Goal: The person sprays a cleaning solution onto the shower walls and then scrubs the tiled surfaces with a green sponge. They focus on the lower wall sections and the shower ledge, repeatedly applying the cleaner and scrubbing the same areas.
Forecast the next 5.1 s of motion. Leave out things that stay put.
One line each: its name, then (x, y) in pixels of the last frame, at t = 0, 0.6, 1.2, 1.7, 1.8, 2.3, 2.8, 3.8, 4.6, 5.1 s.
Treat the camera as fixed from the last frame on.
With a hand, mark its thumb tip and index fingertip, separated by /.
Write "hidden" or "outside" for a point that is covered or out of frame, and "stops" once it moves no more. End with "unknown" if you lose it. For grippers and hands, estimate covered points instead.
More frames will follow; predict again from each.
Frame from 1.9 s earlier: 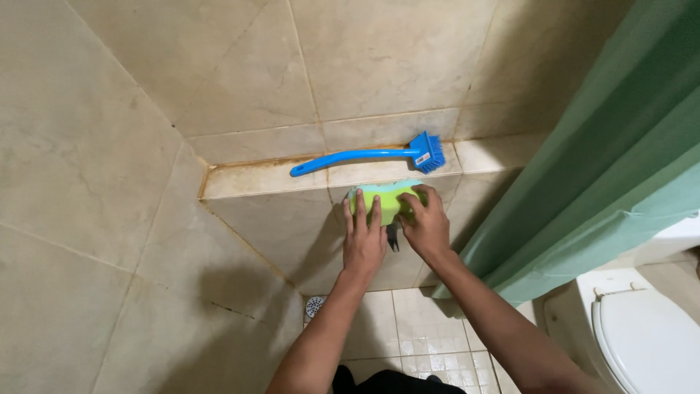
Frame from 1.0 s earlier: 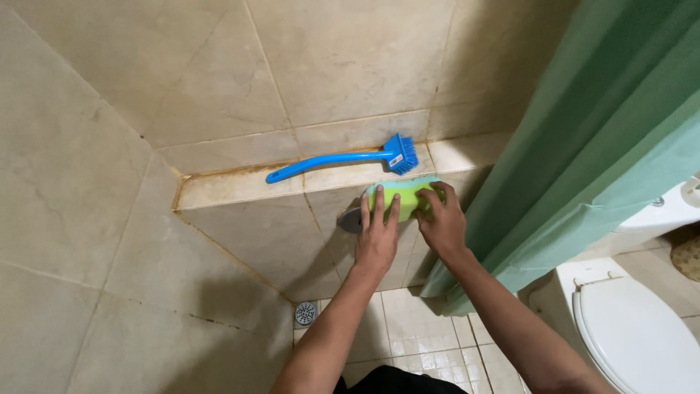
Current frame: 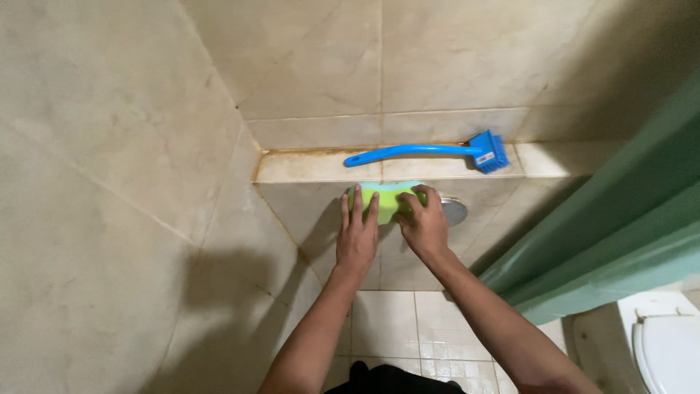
green sponge: (386, 201) (398, 202) (471, 202) (486, 203) (485, 204) (471, 204) (422, 205) (327, 201) (354, 193) (324, 195)
left hand: (371, 225)/(376, 194) (383, 222)/(390, 193) (438, 228)/(470, 199) (455, 224)/(484, 201) (454, 224)/(483, 202) (436, 227)/(467, 200) (389, 228)/(411, 201) (310, 221)/(312, 195) (338, 208)/(345, 186) (316, 213)/(312, 190)
right hand: (398, 217)/(402, 196) (411, 216)/(413, 198) (485, 220)/(494, 202) (499, 218)/(510, 200) (498, 218)/(510, 200) (482, 217)/(494, 200) (432, 218)/(440, 199) (343, 216)/(341, 196) (374, 204)/(374, 188) (343, 208)/(342, 191)

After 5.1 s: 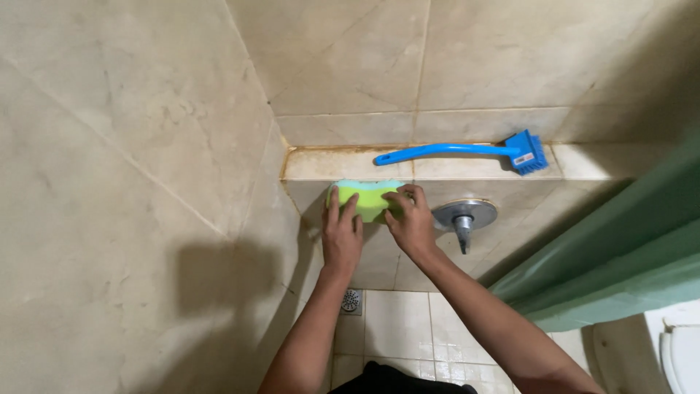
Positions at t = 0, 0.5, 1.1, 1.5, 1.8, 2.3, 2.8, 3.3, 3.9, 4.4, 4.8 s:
green sponge: (367, 200) (335, 206) (419, 211) (424, 216) (426, 221) (443, 207) (445, 210) (449, 254) (418, 301) (389, 350) (375, 379)
left hand: (359, 219)/(356, 196) (329, 223)/(323, 200) (413, 233)/(418, 205) (412, 242)/(422, 210) (418, 249)/(423, 214) (425, 241)/(438, 209) (430, 243)/(438, 205) (421, 271)/(440, 234) (408, 325)/(407, 281) (378, 373)/(377, 326) outside/(358, 357)
right hand: (387, 213)/(387, 196) (357, 217)/(354, 203) (443, 225)/(445, 210) (448, 231)/(450, 217) (453, 235)/(452, 221) (473, 224)/(472, 209) (476, 224)/(470, 208) (479, 263)/(474, 250) (435, 325)/(433, 286) (404, 377)/(404, 331) outside/(394, 361)

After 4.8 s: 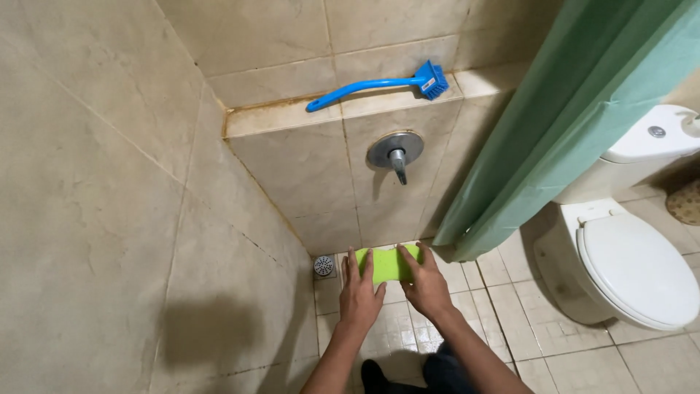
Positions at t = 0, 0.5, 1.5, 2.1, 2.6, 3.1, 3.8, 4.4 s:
green sponge: (387, 264) (414, 269) (418, 225) (398, 172) (406, 154) (415, 149) (444, 129) (454, 132)
left hand: (384, 286)/(369, 250) (407, 290)/(398, 255) (413, 249)/(402, 212) (392, 192)/(374, 162) (400, 170)/(387, 148) (408, 170)/(396, 142) (440, 148)/(422, 121) (446, 155)/(432, 123)
right hand: (405, 282)/(399, 244) (430, 289)/(430, 251) (431, 240)/(441, 206) (417, 181)/(423, 168) (431, 160)/(435, 151) (439, 152)/(443, 143) (468, 133)/(471, 123) (480, 133)/(483, 123)

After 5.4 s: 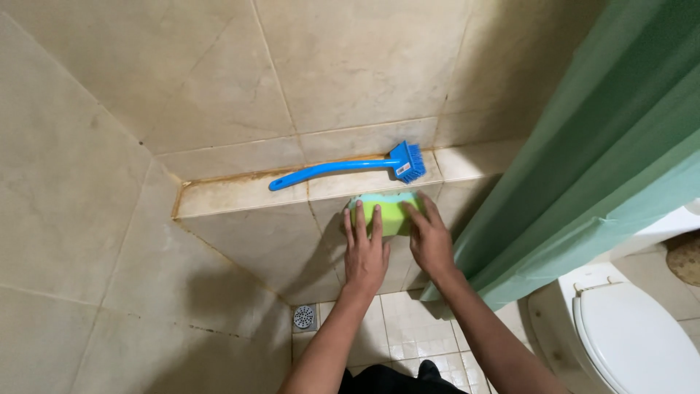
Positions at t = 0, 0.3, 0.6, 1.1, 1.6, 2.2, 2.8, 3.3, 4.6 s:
green sponge: (386, 213) (395, 215) (394, 212) (403, 210) (394, 210) (358, 225) (426, 241) (559, 290) outside
left hand: (389, 245)/(378, 206) (378, 238)/(386, 207) (376, 237)/(384, 205) (399, 231)/(396, 206) (388, 238)/(388, 200) (349, 251)/(343, 213) (408, 265)/(410, 226) (526, 309)/(545, 274) (662, 326)/(697, 287)
right hand: (413, 224)/(404, 203) (405, 238)/(403, 207) (405, 230)/(399, 207) (412, 226)/(411, 207) (407, 219)/(405, 203) (372, 249)/(366, 212) (437, 266)/(438, 229) (565, 321)/(585, 286) outside

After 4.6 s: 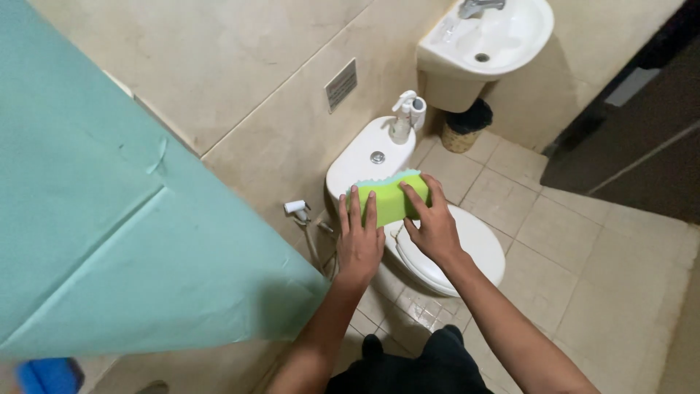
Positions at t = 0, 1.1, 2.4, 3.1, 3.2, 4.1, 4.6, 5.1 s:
green sponge: (389, 199) (367, 145) (361, 153) (339, 169) stops
clear spray bottle with white trigger: (401, 120) (401, 120) (401, 120) (401, 120) (401, 120) (401, 120) (401, 120) (388, 101)
left hand: (380, 229)/(373, 192) (366, 159)/(350, 130) (356, 165)/(350, 142) (378, 157)/(355, 133) (388, 149)/(366, 122) (420, 163)/(399, 134) (409, 148)/(386, 126) (391, 124)/(374, 105)
right hand: (407, 220)/(402, 182) (387, 138)/(370, 108) (379, 144)/(366, 126) (383, 149)/(372, 125) (391, 143)/(380, 117) (447, 159)/(453, 123) (418, 138)/(429, 106) (373, 102)/(388, 85)

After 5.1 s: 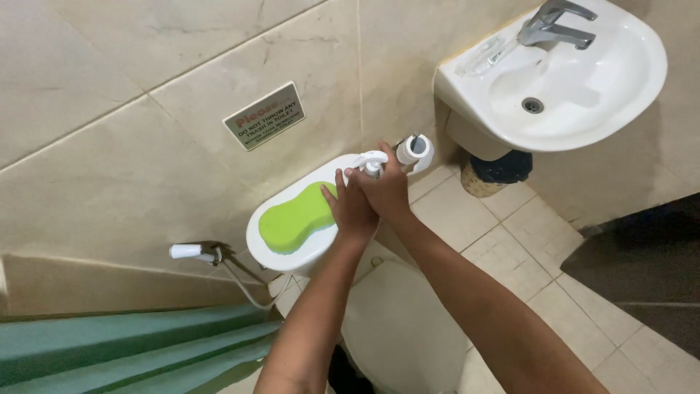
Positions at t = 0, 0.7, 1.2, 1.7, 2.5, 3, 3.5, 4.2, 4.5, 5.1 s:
clear spray bottle with white trigger: (370, 177) (379, 183) (359, 221) (359, 326) outside outside hidden hidden hidden hidden
left hand: (381, 198)/(361, 167) (363, 211)/(364, 179) (380, 219)/(363, 187) (386, 261)/(373, 221) (307, 349)/(270, 312) outside outside outside outside outside
right hand: (350, 172)/(382, 144) (369, 168)/(381, 168) (355, 188)/(363, 184) (347, 210)/(351, 195) (232, 347)/(225, 328) outside unknown

